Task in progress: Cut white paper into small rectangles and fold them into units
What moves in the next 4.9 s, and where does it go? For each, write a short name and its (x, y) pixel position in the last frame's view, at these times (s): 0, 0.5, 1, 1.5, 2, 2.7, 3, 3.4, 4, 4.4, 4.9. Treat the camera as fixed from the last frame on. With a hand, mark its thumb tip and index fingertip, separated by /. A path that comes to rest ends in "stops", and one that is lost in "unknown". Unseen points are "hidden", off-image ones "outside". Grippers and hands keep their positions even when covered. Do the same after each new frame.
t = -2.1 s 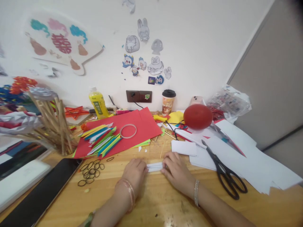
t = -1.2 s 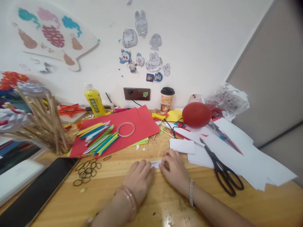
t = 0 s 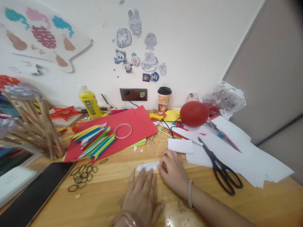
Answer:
narrow folded white paper strip: (151, 166) (151, 166) (151, 167) (151, 166) (151, 166) (150, 167) (151, 173) (152, 172) stops
left hand: (165, 201)/(156, 175) (161, 202)/(156, 175) (159, 205)/(154, 178) (160, 204)/(154, 176) (151, 202)/(149, 175) (147, 185)/(149, 177) (148, 178)/(150, 177) (146, 169)/(144, 175) (143, 171)/(145, 173) (146, 171)/(145, 175) (143, 171)/(146, 171)
right hand: (162, 165)/(162, 168) (162, 165)/(162, 168) (161, 165)/(162, 168) (158, 166)/(162, 168) (161, 166)/(162, 167) (163, 168)/(153, 167) (156, 176)/(154, 178) (160, 168)/(160, 173) (156, 173)/(158, 170) (158, 169)/(160, 171) (160, 169)/(163, 173)

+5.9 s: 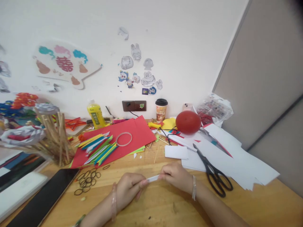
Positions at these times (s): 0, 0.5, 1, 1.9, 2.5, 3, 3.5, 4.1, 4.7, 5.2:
narrow folded white paper strip: (153, 178) (149, 178) (151, 175) (152, 174) (130, 174) stops
black smartphone: (47, 195) (47, 195) (47, 195) (47, 195) (47, 195) (54, 196) (53, 197) (52, 200) stops
left hand: (147, 179)/(137, 197) (151, 180)/(144, 196) (143, 174)/(141, 172) (143, 177)/(140, 184) (94, 151)/(93, 157) (62, 197)/(48, 197) (61, 196)/(52, 191) (58, 196)/(47, 185) (61, 195)/(54, 186) (57, 189)/(51, 182)
right hand: (160, 175)/(166, 180) (152, 180)/(152, 186) (156, 174)/(158, 181) (161, 173)/(165, 180) (143, 163)/(146, 171) (150, 162)/(151, 171) stops

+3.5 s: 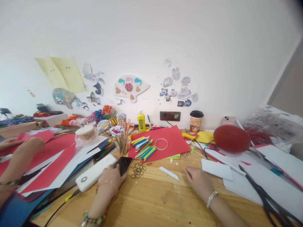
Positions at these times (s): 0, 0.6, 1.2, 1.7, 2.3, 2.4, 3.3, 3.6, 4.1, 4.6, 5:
left hand: (125, 173)/(119, 168) (123, 172)/(117, 163) (125, 172)/(120, 165) (123, 167)/(118, 162) (111, 174)/(114, 167) (112, 173)/(114, 167) (119, 169)/(117, 165) (134, 173)/(131, 163) (156, 178)/(147, 159) (151, 180)/(138, 161) (154, 171)/(144, 157)

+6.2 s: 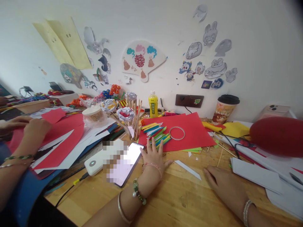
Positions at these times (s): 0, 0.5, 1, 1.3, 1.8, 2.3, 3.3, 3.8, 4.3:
black smartphone: (126, 164) (126, 164) (126, 164) (126, 164) (126, 164) (128, 162) (120, 171) (93, 164) (52, 154)
left hand: (173, 158)/(161, 141) (172, 158)/(160, 139) (172, 159)/(158, 140) (172, 159)/(160, 138) (172, 159)/(159, 139) (134, 170)/(121, 152) (111, 181)/(112, 153) unknown

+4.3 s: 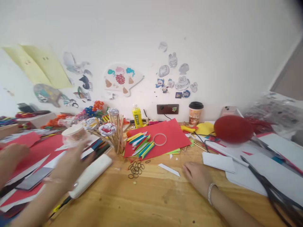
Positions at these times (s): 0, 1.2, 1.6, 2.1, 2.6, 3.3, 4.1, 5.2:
narrow folded white paper strip: (169, 170) (176, 162) (162, 149) stops
small white paper rectangle: (218, 162) (218, 162) (218, 162) (215, 158) (192, 168) (197, 173) (201, 177) (199, 172)
left hand: (110, 153)/(110, 145) (170, 160)/(166, 165) (159, 146)/(159, 151) (184, 163)/(183, 173) (189, 167)/(190, 166) (200, 184)/(195, 181) (197, 181)/(195, 189) (199, 182)/(192, 184)
right hand: (185, 166)/(186, 173) (187, 166)/(182, 157) (220, 163)/(216, 165) (218, 158)/(216, 163) (200, 174)/(199, 155) (201, 173)/(196, 163) (201, 167)/(203, 172) (197, 171)/(196, 174)

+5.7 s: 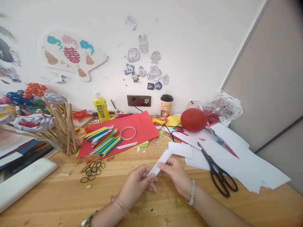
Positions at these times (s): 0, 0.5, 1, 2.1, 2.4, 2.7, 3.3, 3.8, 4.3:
small white paper rectangle: (159, 165) (158, 165) (157, 171) (157, 166) (159, 162) (157, 161) (145, 163) (145, 166) (147, 170)
left hand: (158, 173)/(154, 176) (158, 174)/(153, 177) (160, 183)/(151, 182) (158, 178)/(148, 178) (157, 178)/(151, 175) (153, 171)/(146, 170) (150, 163)/(154, 169) (153, 168)/(153, 178) (150, 184)/(155, 174)
right hand: (158, 163)/(158, 166) (157, 163)/(158, 167) (156, 167)/(158, 171) (164, 162)/(163, 170) (161, 159)/(163, 170) (167, 153)/(166, 164) (152, 180)/(148, 170) (151, 186)/(151, 181) (156, 183)/(152, 188)

